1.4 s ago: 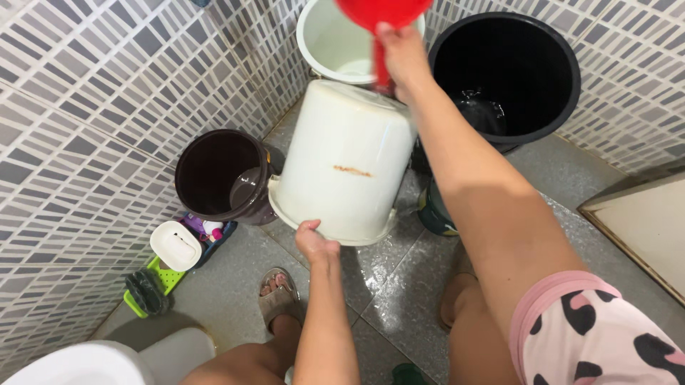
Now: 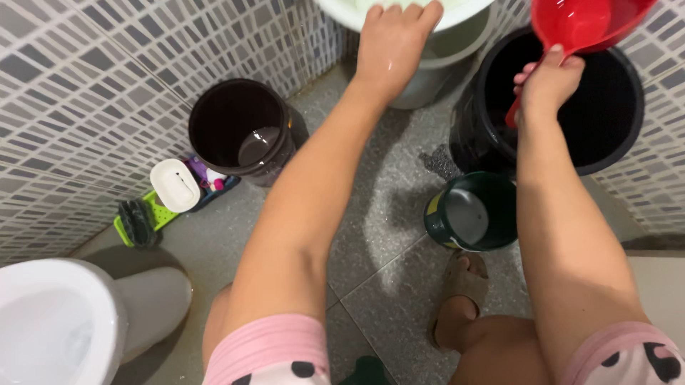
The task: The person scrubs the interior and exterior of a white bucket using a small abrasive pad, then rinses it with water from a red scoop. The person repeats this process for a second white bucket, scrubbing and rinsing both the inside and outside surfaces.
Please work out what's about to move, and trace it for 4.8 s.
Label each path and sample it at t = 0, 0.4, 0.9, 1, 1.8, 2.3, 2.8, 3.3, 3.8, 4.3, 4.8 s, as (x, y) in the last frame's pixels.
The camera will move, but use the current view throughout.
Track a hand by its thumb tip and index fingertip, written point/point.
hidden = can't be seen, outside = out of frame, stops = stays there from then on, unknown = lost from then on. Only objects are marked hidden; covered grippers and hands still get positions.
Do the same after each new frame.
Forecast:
white plastic bucket: (405, 13) (419, 19) (434, 25) stops
red water scoop: (583, 24) (583, 46) (579, 72) (575, 75) (528, 131) (514, 120) (654, 68) outside outside (640, 66) (397, 54)
large black bucket: (557, 107) (557, 107) (557, 104) (556, 106) (563, 118) (557, 104) (568, 139) stops
right hand: (560, 46)/(550, 56) (561, 43)/(554, 49) (614, 101)/(601, 106) (607, 107)/(594, 113) (517, 167)/(533, 158) (523, 138)/(522, 145) (672, 103)/(663, 111) outside outside (660, 132)/(651, 147) (392, 110)/(397, 117)

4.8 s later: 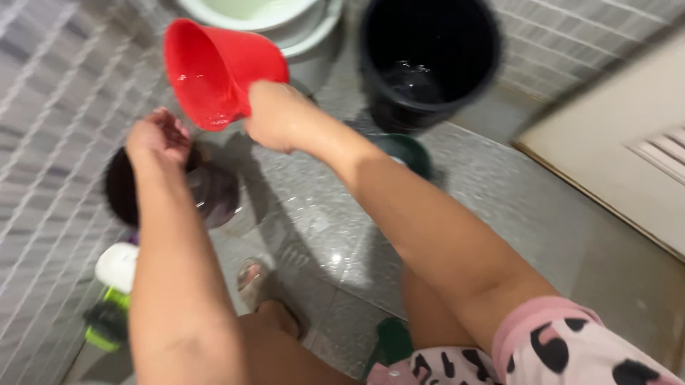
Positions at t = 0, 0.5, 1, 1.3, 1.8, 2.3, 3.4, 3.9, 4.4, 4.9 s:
red water scoop: (223, 73) (169, 112) (181, 93) (233, 56) (192, 56) (194, 75) (295, 2) outside (410, 15) (374, 79)
large black bucket: (428, 59) (428, 59) (428, 59) (428, 59) (428, 59) (428, 59) (428, 59) (428, 59) (394, 42) (426, 42)
dark brown printed bucket: (182, 190) (147, 211) (217, 160) (213, 162) (192, 142) (234, 159) (172, 162) stops
left hand: (163, 113)/(168, 111) (210, 186)/(189, 178) (196, 146)/(176, 147) (135, 180)/(152, 189) (121, 189)/(150, 182) (172, 129)/(179, 136) (270, 120)/(243, 106) (334, 98)/(321, 95) (357, 83)/(344, 67) (373, 64)/(366, 24)
right hand: (252, 123)/(262, 125) (219, 143)/(223, 148) (238, 129)/(235, 122) (278, 80)/(273, 78) (253, 72)/(242, 68) (240, 102)/(244, 84) outside outside (425, 48)/(437, 40) (397, 98)/(388, 111)

